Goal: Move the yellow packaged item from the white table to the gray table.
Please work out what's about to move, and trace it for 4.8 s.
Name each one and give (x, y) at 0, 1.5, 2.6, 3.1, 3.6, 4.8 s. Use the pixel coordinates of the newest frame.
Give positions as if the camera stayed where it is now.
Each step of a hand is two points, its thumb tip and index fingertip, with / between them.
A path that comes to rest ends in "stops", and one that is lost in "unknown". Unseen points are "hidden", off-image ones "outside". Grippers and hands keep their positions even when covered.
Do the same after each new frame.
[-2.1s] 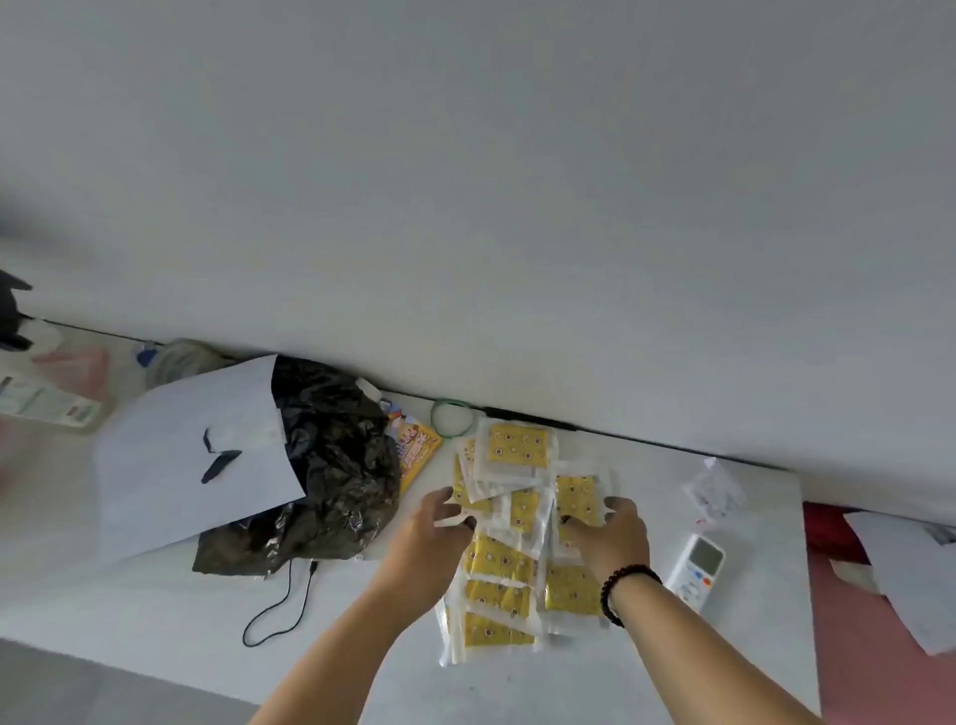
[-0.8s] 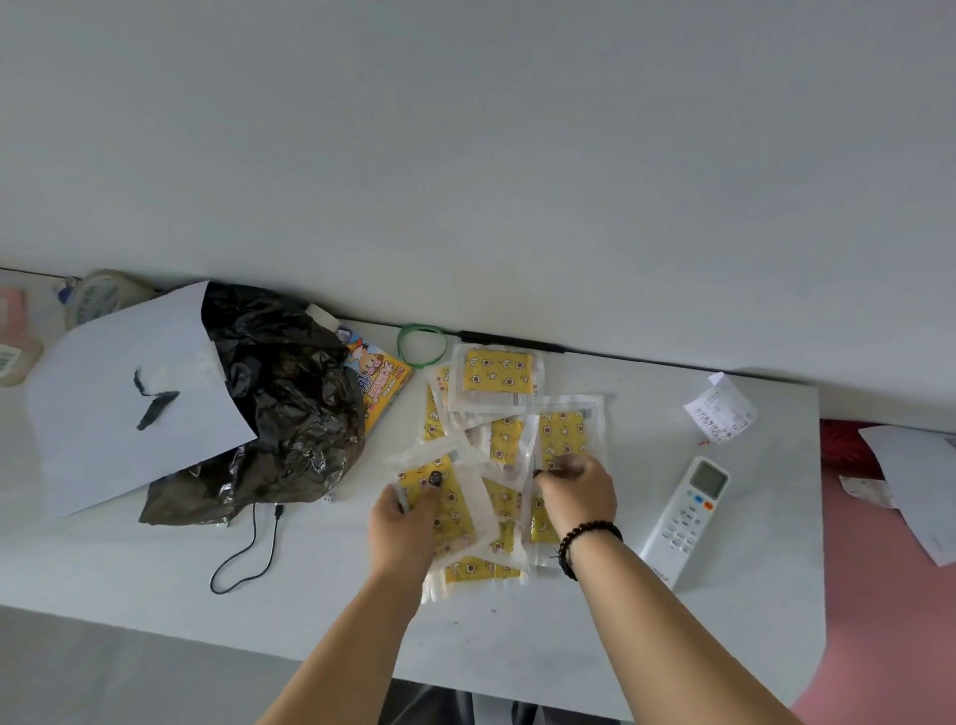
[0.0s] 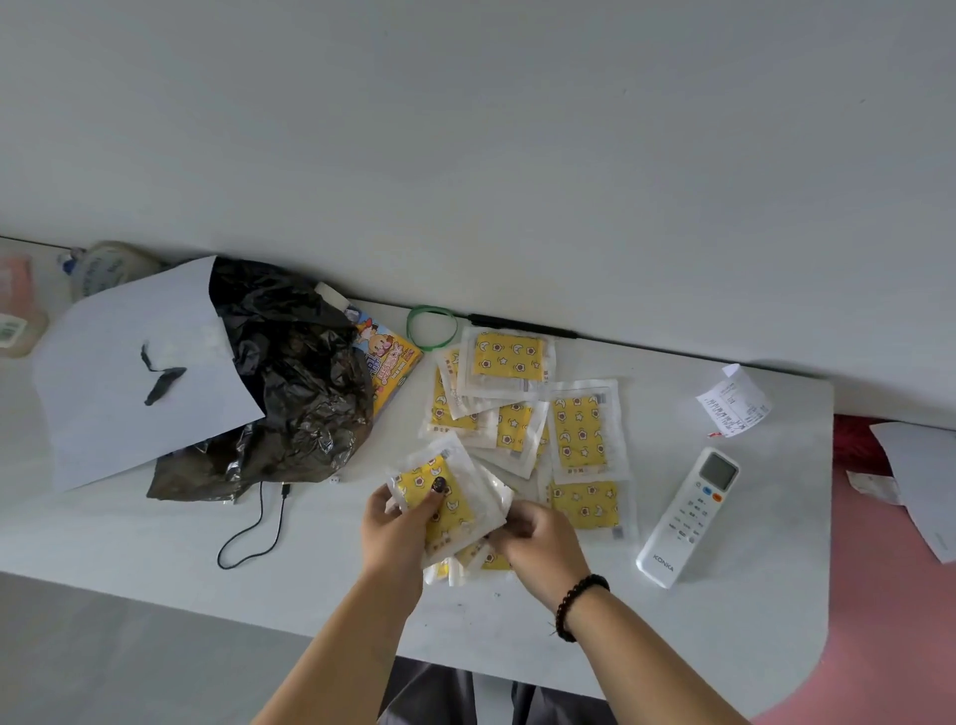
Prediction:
bunch of yellow packets: (445, 501) (543, 549) hidden hidden hidden hidden
left hand: (441, 495)/(417, 481) (486, 541)/(486, 518) unknown
right hand: (480, 533)/(478, 524) (631, 531)/(619, 506) unknown

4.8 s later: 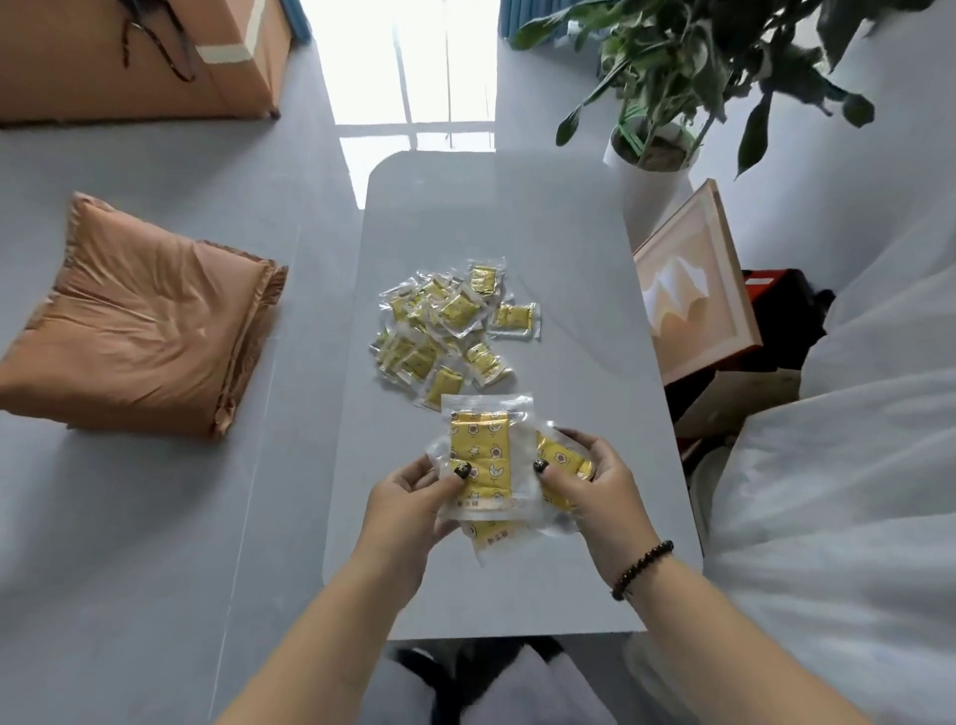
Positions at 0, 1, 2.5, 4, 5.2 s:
bunch of yellow packets: (493, 466) (472, 339) (401, 316) hidden hidden
left hand: (460, 478)/(453, 459) (460, 344)/(445, 327) (420, 380)/(448, 357) unknown
right hand: (541, 470)/(552, 435) (509, 355)/(516, 345) (486, 402)/(498, 382) unknown

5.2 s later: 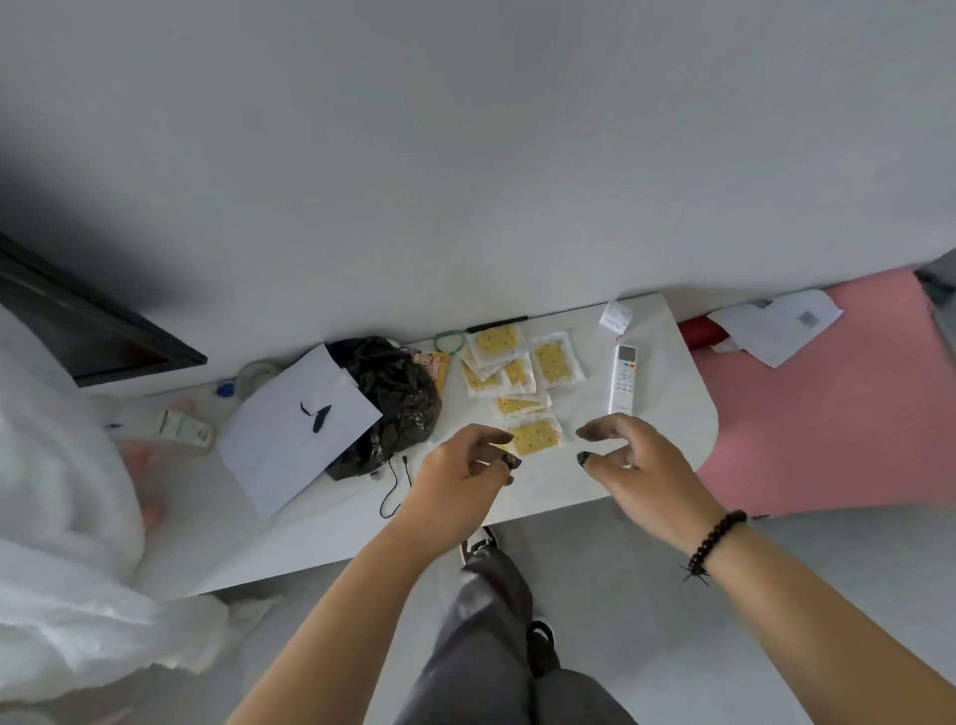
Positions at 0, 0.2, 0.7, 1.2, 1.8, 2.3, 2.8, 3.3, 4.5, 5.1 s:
bunch of yellow packets: (533, 437) (533, 437) (533, 437) (522, 440) (521, 438) (487, 417) (470, 406) (480, 409) (498, 401) (512, 370)
left hand: (500, 465)/(515, 440) (487, 424)/(500, 407) (488, 415)/(478, 409) (503, 443)/(507, 443) (507, 423)/(498, 426) (492, 408)/(485, 407) (471, 398)/(459, 398) (473, 402)/(466, 381) (487, 400)/(480, 396) (492, 369)/(467, 355)
right hand: (581, 451)/(578, 434) (558, 389)/(554, 376) (541, 399)/(542, 393) (533, 428)/(557, 423) (532, 435)/(539, 435) (531, 418)/(530, 414) (505, 375)/(524, 363) (544, 393)/(540, 386) (516, 374)/(530, 376) (519, 351)/(520, 348)

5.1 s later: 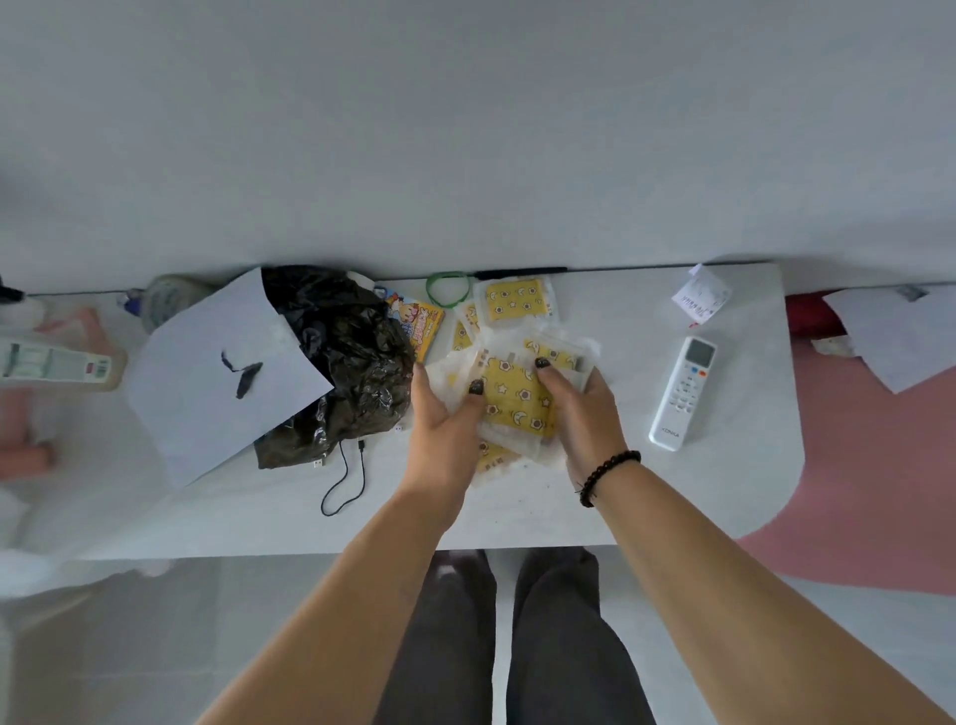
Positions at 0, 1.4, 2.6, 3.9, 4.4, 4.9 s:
bunch of yellow packets: (517, 395) outside outside outside outside outside
left hand: (482, 396)/(451, 356) outside outside outside outside outside
right hand: (534, 369)/(538, 359) outside outside outside outside outside

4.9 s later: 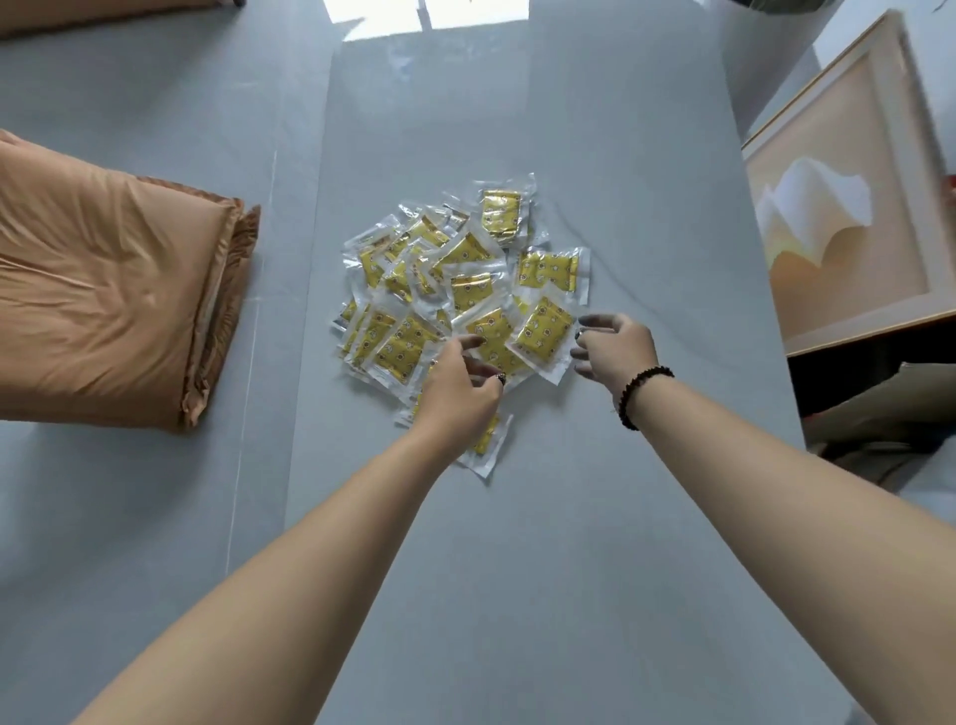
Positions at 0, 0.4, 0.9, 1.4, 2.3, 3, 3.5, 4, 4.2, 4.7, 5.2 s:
left hand: (496, 374)/(481, 337) (647, 471)/(674, 410) unknown
right hand: (586, 340)/(578, 324) (791, 477)/(770, 447) unknown

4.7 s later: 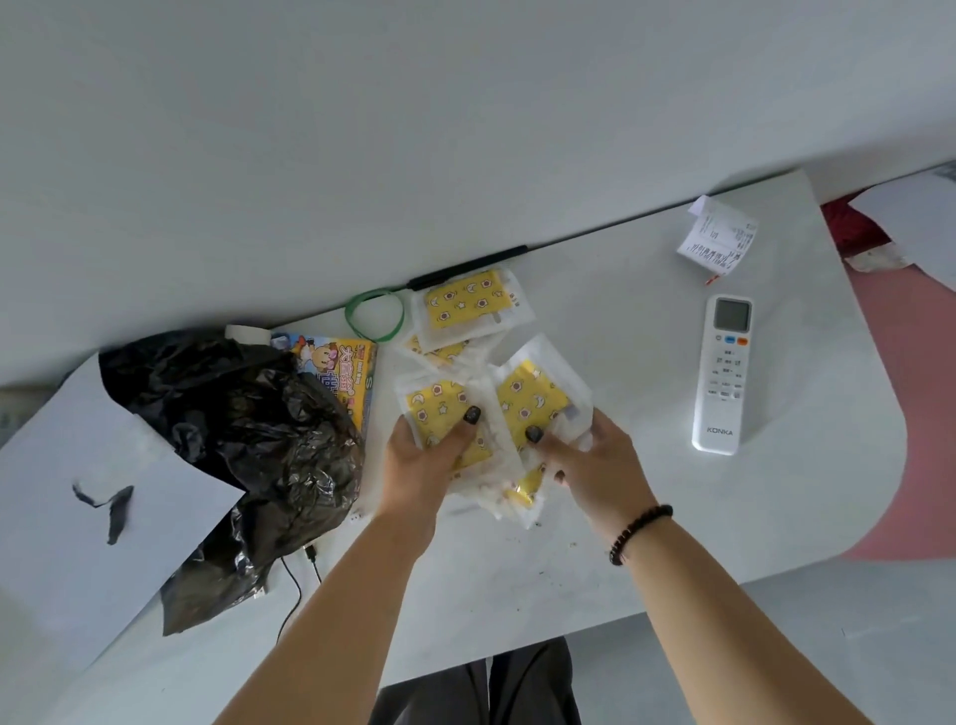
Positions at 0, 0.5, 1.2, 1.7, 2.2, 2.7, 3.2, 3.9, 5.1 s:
bunch of yellow packets: (485, 419) (443, 431) (382, 444) (445, 471) hidden hidden hidden hidden hidden
left hand: (476, 425)/(460, 409) (448, 457)/(447, 424) (387, 470)/(380, 437) (400, 529)/(402, 468) unknown
right hand: (529, 437)/(534, 417) (500, 350)/(507, 378) (456, 340)/(473, 338) (541, 491)/(521, 449) unknown

